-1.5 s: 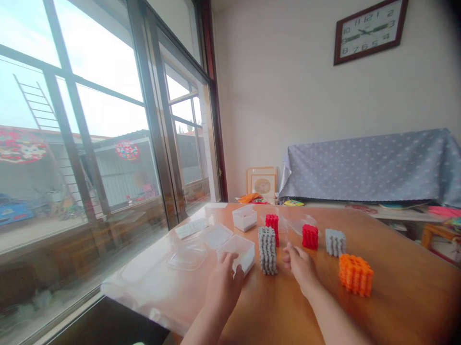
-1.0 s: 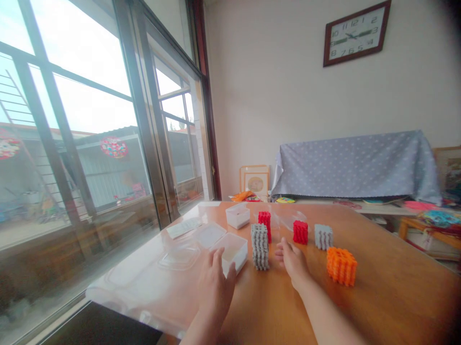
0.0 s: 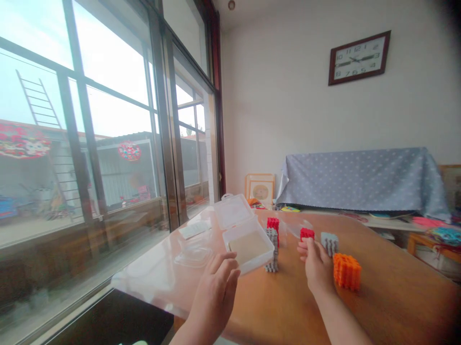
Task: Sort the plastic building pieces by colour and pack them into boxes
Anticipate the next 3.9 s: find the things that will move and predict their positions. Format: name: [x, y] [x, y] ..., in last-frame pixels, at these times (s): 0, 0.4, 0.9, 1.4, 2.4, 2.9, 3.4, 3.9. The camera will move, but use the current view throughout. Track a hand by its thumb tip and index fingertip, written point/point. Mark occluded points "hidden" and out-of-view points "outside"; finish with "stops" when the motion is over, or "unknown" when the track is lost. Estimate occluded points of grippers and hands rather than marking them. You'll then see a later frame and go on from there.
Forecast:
clear plastic box with hinged lid: [247, 245] [304, 252] [312, 266] [309, 270] stops
left hand: [234, 271]/[240, 272] [290, 272]/[299, 275] [301, 277]/[309, 277] [299, 275]/[306, 277] unknown
right hand: [311, 240]/[302, 241] [367, 278]/[349, 274] [368, 296]/[352, 291] [363, 296]/[350, 293] [359, 298]/[349, 300] [355, 298]/[347, 300] [351, 297]/[343, 298] [327, 288]/[325, 274]

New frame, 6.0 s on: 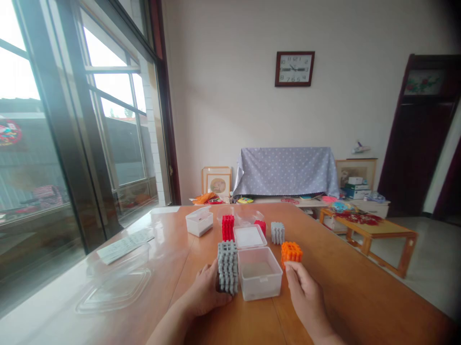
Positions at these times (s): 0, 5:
right hand: [289, 270]/[285, 269] [281, 279]/[280, 281]

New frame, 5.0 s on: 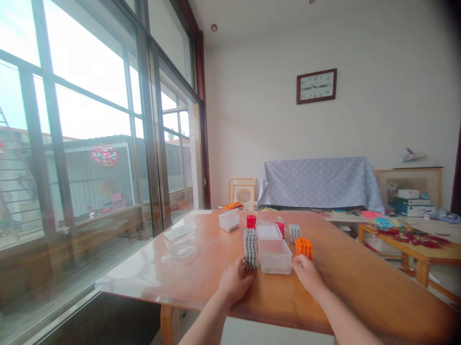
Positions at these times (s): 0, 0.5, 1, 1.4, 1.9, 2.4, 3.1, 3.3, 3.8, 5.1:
grey lattice building piece: hidden hidden hidden hidden hidden hidden [250, 232] [250, 232] [250, 232] [268, 242]
right hand: [294, 264]/[293, 266] [295, 264]/[293, 266] [295, 264]/[293, 266] [296, 263]/[293, 264] [296, 262]/[293, 264] [297, 261]/[294, 263] [276, 235]/[274, 232] [257, 234]/[253, 225] [254, 237]/[247, 227] [272, 249]/[268, 242]

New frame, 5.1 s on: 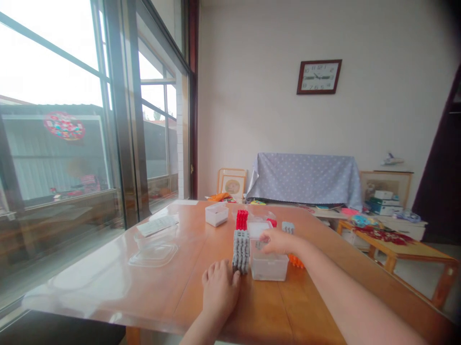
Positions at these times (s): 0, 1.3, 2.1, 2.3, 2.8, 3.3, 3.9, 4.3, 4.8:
grey lattice building piece: [261, 243] [259, 254] [259, 259] stops
right hand: [265, 253]/[260, 243] [262, 254]/[265, 258] [272, 254]/[269, 255] [269, 261]/[270, 259] [268, 264]/[267, 263] [267, 255]/[271, 262] [263, 253]/[268, 265] [253, 236]/[248, 229] [243, 240]/[235, 226]

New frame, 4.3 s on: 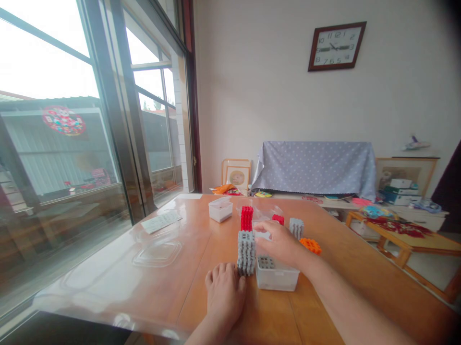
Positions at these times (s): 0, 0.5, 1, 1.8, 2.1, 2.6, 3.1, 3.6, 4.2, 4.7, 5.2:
grey lattice building piece: [246, 236] [246, 236] [263, 234] [265, 260] [264, 262] [265, 263] [265, 263] [265, 263] hidden hidden hidden
grey lattice building piece: hidden hidden [246, 237] [246, 237] [246, 237] [246, 237] [246, 238] [265, 248] [265, 254] [264, 259] [264, 259]
right hand: [258, 240]/[253, 231] [248, 244]/[238, 227] [263, 242]/[256, 229] [267, 253]/[267, 260] [263, 253]/[266, 264] [260, 238]/[254, 231] [251, 245]/[244, 229] [273, 256]/[266, 246] unknown

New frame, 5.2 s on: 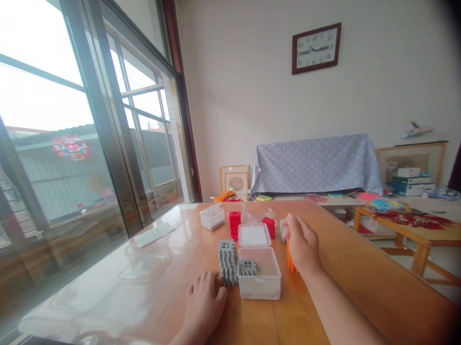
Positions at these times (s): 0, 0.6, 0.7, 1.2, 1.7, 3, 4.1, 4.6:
grey lattice building piece: [227, 246] [227, 246] [227, 246] [227, 246] [227, 247] [268, 261] [269, 270] [269, 270]
left hand: [219, 289]/[222, 282] [222, 289]/[222, 277] [222, 289]/[222, 277] [217, 256]/[216, 236] [225, 257]/[232, 233] [267, 270]/[268, 256] [265, 261]/[271, 260] [228, 252]/[233, 238]
right hand: [294, 216]/[285, 225] [314, 222]/[301, 230] [306, 226]/[296, 232] [298, 228]/[292, 233] [295, 229]/[290, 234] [294, 227]/[291, 237] [293, 227]/[290, 236] [288, 230]/[288, 241]

